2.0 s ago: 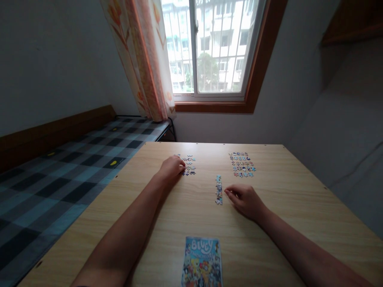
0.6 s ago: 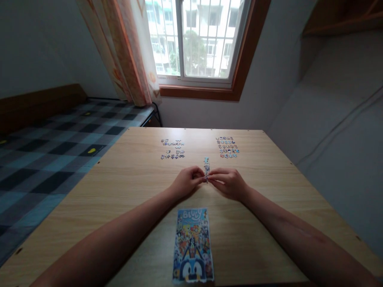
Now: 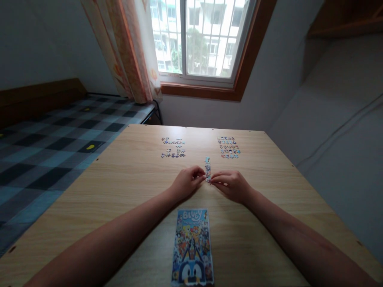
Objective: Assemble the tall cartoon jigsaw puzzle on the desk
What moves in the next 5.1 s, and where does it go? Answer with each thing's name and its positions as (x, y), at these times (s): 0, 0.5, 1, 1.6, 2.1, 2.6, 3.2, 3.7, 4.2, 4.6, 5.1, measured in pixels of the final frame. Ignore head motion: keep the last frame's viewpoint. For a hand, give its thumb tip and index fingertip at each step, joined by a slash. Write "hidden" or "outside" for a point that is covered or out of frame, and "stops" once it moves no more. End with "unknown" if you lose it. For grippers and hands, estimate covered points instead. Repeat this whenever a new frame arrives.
dark purple corner puzzle piece: (172, 155) (172, 155) (172, 155) (172, 155) (172, 155) (172, 155) (172, 155) (172, 155) (182, 165) (190, 174) (202, 186)
left hand: (205, 178)/(204, 177) (206, 181)/(208, 182) (206, 182)/(208, 182) (205, 180)/(209, 178) (208, 181)/(209, 181) (203, 179)/(205, 179) (196, 179)/(195, 183) (174, 161)/(174, 157) (174, 163)/(171, 167) (195, 182)/(191, 188) (200, 187)/(202, 185)
right hand: (213, 183)/(209, 185) (210, 186)/(205, 188) (211, 186)/(207, 187) (217, 177)/(214, 178) (217, 178)/(215, 180) (216, 179)/(214, 181) stops

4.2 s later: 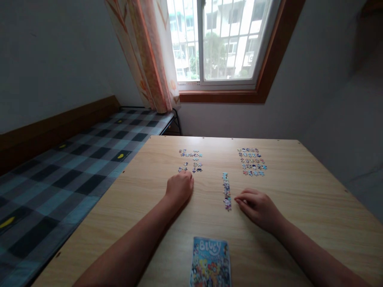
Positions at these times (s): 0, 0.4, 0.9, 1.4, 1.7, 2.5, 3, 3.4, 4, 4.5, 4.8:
dark purple corner puzzle piece: (200, 182) (209, 193) (223, 209) (228, 212) stops
left hand: (192, 178)/(189, 181) (214, 203)/(210, 208) (220, 209)/(222, 206) (224, 211)/(225, 210) (229, 211)/(228, 208) (231, 212)/(228, 212) (224, 204)/(223, 205) (226, 203)/(224, 204) (225, 195)/(216, 203) (219, 188)/(206, 196) (218, 189)/(206, 197)
right hand: (238, 200)/(235, 205) (238, 199)/(235, 202) (238, 202)/(233, 203) (235, 208)/(229, 206) (234, 208)/(229, 207) (233, 208)/(230, 206) (237, 205)/(234, 206) (237, 202)/(235, 204) (239, 196)/(233, 188) (237, 194)/(234, 180) (235, 194)/(231, 179)

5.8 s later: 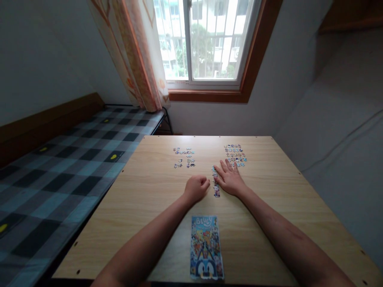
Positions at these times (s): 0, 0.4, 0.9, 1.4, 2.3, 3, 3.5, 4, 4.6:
navy and pale blue puzzle piece: (176, 166) (176, 166) (176, 166) (174, 165) (171, 163) (162, 163) (163, 163) (166, 164) hidden
left hand: (208, 181)/(203, 189) (208, 181)/(202, 188) (207, 178)/(201, 186) (175, 159)/(175, 160) (170, 161)/(171, 162) (158, 164)/(162, 160) (164, 164)/(165, 164) (165, 163)/(166, 163) (171, 160)/(172, 160)
right hand: (215, 178)/(214, 166) (215, 177)/(214, 166) (217, 175)/(216, 164) (219, 173)/(216, 165) (224, 174)/(216, 173) stops

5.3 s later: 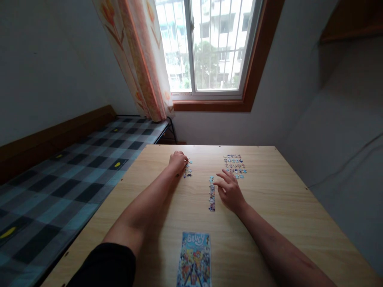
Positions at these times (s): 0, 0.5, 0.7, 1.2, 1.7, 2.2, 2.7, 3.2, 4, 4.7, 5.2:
navy and cream puzzle piece: (187, 161) (187, 160) (187, 159) (198, 202) (195, 211) (198, 207) (209, 207) stops
dark navy puzzle piece: (189, 175) (189, 175) (189, 175) (189, 175) (189, 175) (189, 175) (189, 175) (189, 175) (189, 175) (193, 189) (194, 200)
left hand: (187, 162)/(188, 162) (188, 162)/(187, 161) (187, 158)/(189, 154) (200, 200)/(199, 202) (191, 211)/(195, 206) (196, 207)/(199, 206) (206, 208)/(209, 205) (209, 208)/(209, 207) (206, 203)/(207, 199) (193, 192)/(193, 193) (195, 200)/(195, 201)
right hand: (220, 186)/(213, 186) (220, 187)/(213, 186) (220, 186)/(213, 185) (222, 185)/(215, 186) (225, 202)/(217, 202) (220, 205)/(213, 206) (220, 209)/(211, 211) (219, 208)/(211, 211) (225, 204)/(215, 203) stops

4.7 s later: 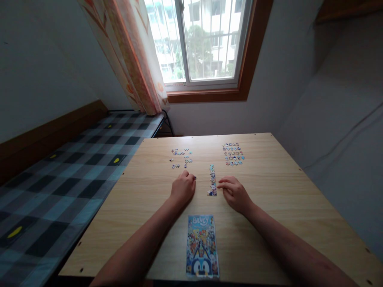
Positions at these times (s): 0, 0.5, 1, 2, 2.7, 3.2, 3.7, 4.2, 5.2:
navy and pale blue puzzle piece: (171, 160) (171, 160) (171, 160) (171, 160) (171, 160) (171, 160) (171, 160) (170, 161) (195, 189)
dark navy puzzle piece: (194, 177) (196, 187) (196, 188) (205, 193) stops
left hand: (194, 180)/(194, 181) (196, 188)/(197, 188) (192, 188)/(198, 187) (203, 194)/(204, 193) (207, 194)/(207, 196) (204, 192)/(207, 193) (167, 166)/(168, 164) (169, 162)/(170, 161) (193, 189)/(194, 187)
right hand: (224, 188)/(217, 189) (225, 188)/(217, 190) (225, 189)/(217, 189) (219, 195)/(210, 194) (218, 194)/(210, 193) (221, 191)/(214, 191) (222, 189)/(216, 190) (222, 190)/(215, 191) (218, 195)/(211, 194)

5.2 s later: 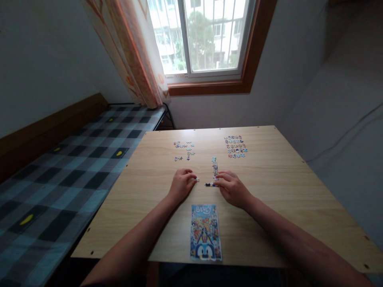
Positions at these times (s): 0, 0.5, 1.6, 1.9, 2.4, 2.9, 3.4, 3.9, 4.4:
navy and pale blue puzzle piece: (197, 180) (203, 184) stops
left hand: (195, 180)/(197, 179) (201, 185)/(201, 185) (200, 182)/(202, 182) (202, 186)/(203, 183) (197, 177)/(199, 178) (171, 171)/(174, 167) (169, 170)/(172, 166) (181, 172)/(182, 167) (191, 171)/(192, 163)
right hand: (220, 185)/(213, 185) (216, 192)/(207, 185) (223, 179)/(218, 173) (223, 180)/(219, 179) (227, 178)/(222, 178) (237, 184)/(234, 188) (233, 188)/(235, 192) (229, 180)/(226, 182) (238, 170)/(243, 185)

